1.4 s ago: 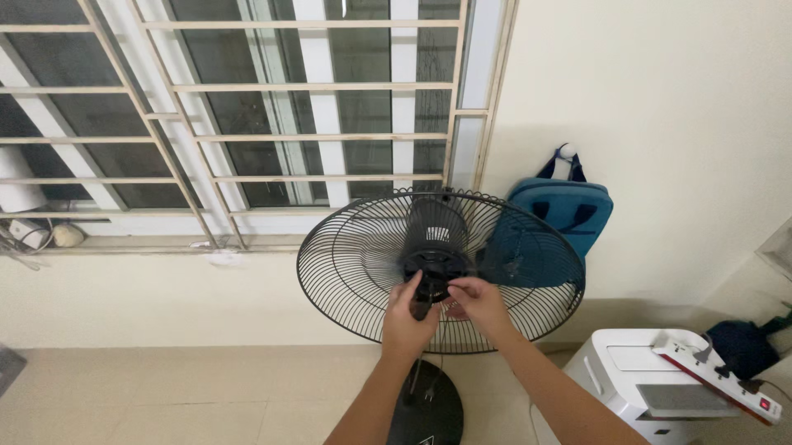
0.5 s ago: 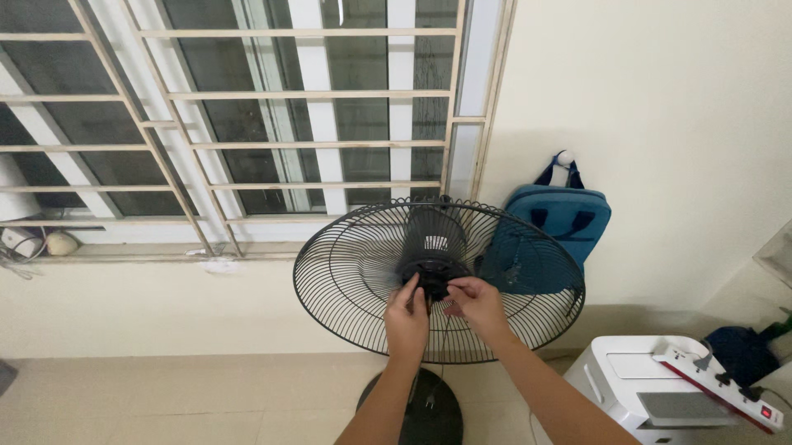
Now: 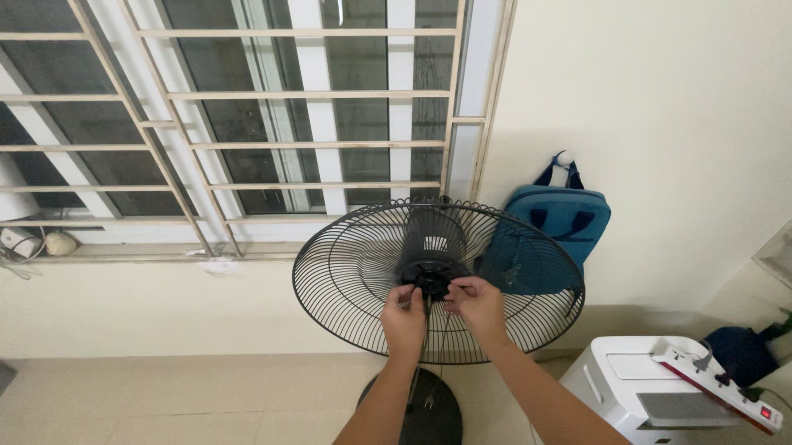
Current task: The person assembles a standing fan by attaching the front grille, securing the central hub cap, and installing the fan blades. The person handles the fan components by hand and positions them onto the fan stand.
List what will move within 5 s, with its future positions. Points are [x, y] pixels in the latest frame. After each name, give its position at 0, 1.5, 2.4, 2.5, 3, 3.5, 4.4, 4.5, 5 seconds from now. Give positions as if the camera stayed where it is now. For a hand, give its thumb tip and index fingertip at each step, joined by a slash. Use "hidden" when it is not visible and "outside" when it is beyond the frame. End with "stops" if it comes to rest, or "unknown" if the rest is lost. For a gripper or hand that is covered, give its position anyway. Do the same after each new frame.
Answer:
left hand: [417, 290]/[413, 288] [428, 280]/[412, 278] [426, 273]/[433, 288] [434, 275]/[429, 288] [454, 289]/[419, 281] [433, 297]/[412, 281] [423, 281]/[444, 295] [423, 281]/[440, 295] [450, 287]/[420, 293]
right hand: [451, 287]/[450, 283] [447, 278]/[447, 292] [452, 286]/[446, 293] [453, 285]/[452, 296] [453, 274]/[446, 294] [443, 282]/[446, 294] [484, 281]/[462, 302] [483, 279]/[461, 300] [467, 282]/[463, 300]

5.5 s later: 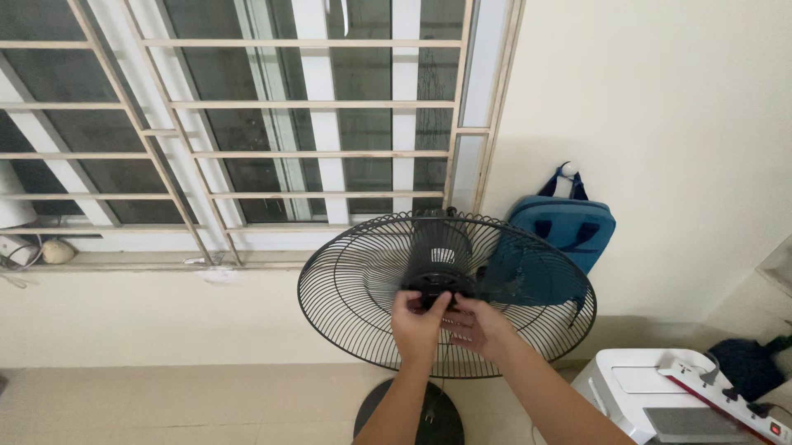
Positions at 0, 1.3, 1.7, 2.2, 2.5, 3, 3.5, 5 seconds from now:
left hand: [444, 292]/[422, 296] [446, 298]/[422, 301] [400, 293]/[415, 306] [431, 294]/[430, 304] [438, 293]/[430, 300] [447, 296]/[422, 292] [427, 291]/[429, 302] [428, 293]/[433, 299]

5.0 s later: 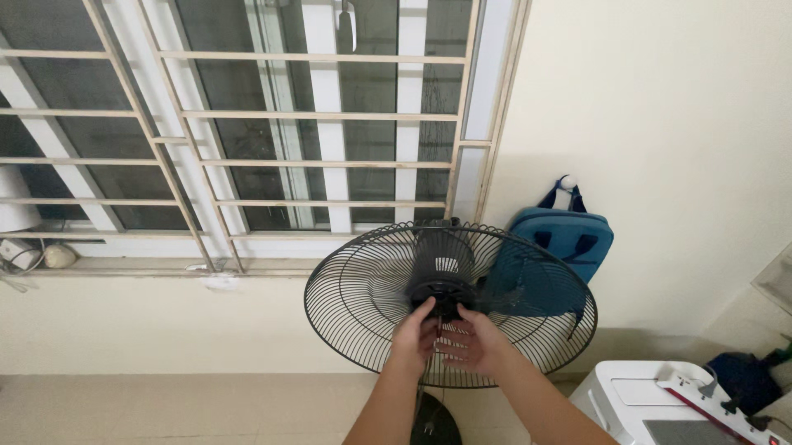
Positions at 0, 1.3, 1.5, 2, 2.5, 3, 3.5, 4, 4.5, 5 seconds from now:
left hand: [430, 301]/[434, 307] [432, 299]/[439, 307] [441, 296]/[435, 303] [388, 291]/[419, 312] [425, 296]/[432, 310] [451, 300]/[422, 300] [415, 299]/[427, 310] [442, 295]/[432, 302] [449, 300]/[422, 298] [424, 302]/[432, 318]
right hand: [459, 305]/[447, 323] [458, 311]/[442, 322] [462, 298]/[455, 319] [457, 300]/[448, 319] [459, 307]/[451, 323] [459, 297]/[459, 312] [459, 306]/[446, 315] [473, 307]/[468, 323] [458, 302]/[443, 315] [454, 312]/[443, 321]

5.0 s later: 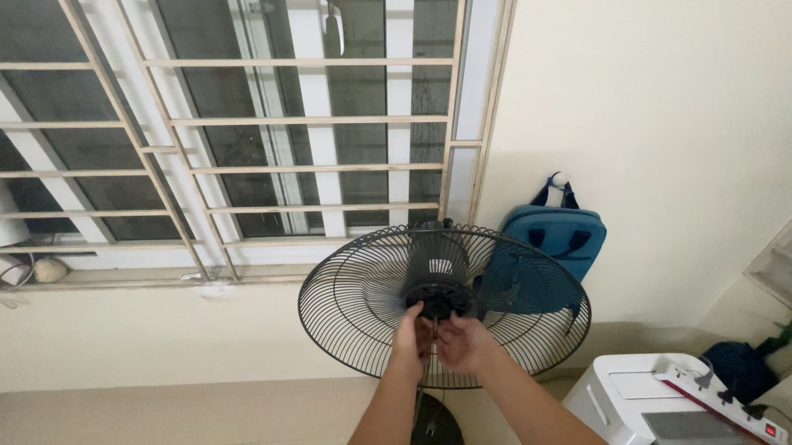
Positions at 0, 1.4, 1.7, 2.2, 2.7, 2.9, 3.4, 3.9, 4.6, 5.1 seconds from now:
left hand: [420, 303]/[429, 318] [452, 317]/[423, 305] [449, 321]/[421, 303] [412, 301]/[430, 323] [430, 302]/[432, 318] [434, 301]/[429, 312] [445, 303]/[426, 321] [414, 298]/[446, 317] [422, 297]/[442, 315] [441, 298]/[436, 312]
right hand: [451, 312]/[441, 321] [449, 300]/[448, 322] [437, 296]/[441, 311] [430, 298]/[437, 313] [445, 298]/[448, 320] [449, 303]/[440, 328] [453, 301]/[433, 324] [451, 302]/[455, 313] [457, 311]/[448, 319] [456, 321]/[448, 324]

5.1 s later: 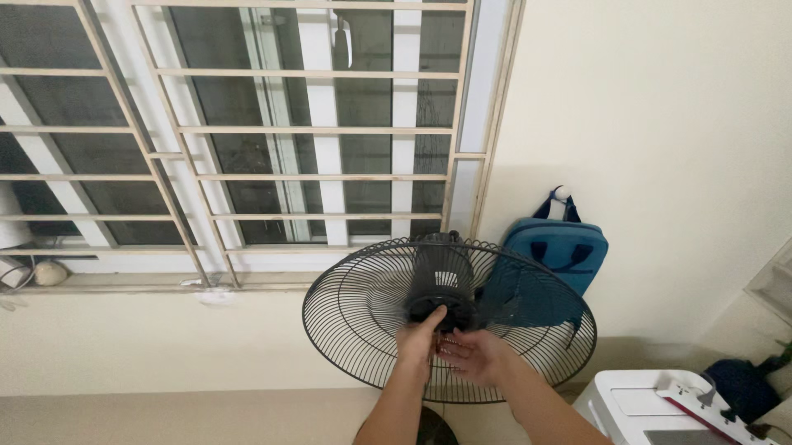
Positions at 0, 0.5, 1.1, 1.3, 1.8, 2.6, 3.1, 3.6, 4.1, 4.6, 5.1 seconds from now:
left hand: [442, 309]/[436, 323] [417, 301]/[423, 322] [415, 317]/[451, 324] [425, 310]/[451, 322] [432, 302]/[445, 313] [443, 303]/[428, 306] [453, 304]/[421, 301] [422, 296]/[442, 308] [420, 301]/[443, 312] [422, 300]/[444, 316] [431, 295]/[446, 306]
right hand: [456, 332]/[448, 335] [465, 314]/[457, 335] [448, 304]/[463, 329] [449, 306]/[458, 336] [443, 300]/[456, 332] [455, 304]/[444, 327] [458, 305]/[436, 320] [448, 304]/[448, 325] [432, 301]/[464, 315] [431, 305]/[466, 313] [443, 301]/[458, 323]

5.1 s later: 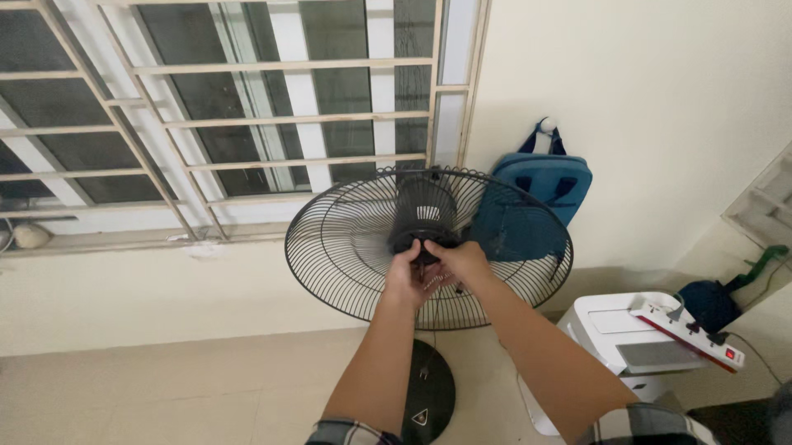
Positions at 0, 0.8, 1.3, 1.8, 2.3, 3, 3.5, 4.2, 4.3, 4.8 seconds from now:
left hand: [415, 240]/[431, 251] [416, 235]/[435, 251] [416, 236]/[430, 251] [419, 242]/[432, 250] [421, 246]/[428, 251] [430, 241]/[422, 248] [427, 238]/[417, 246] [419, 240]/[415, 244] [419, 240]/[413, 245] [422, 240]/[404, 245]

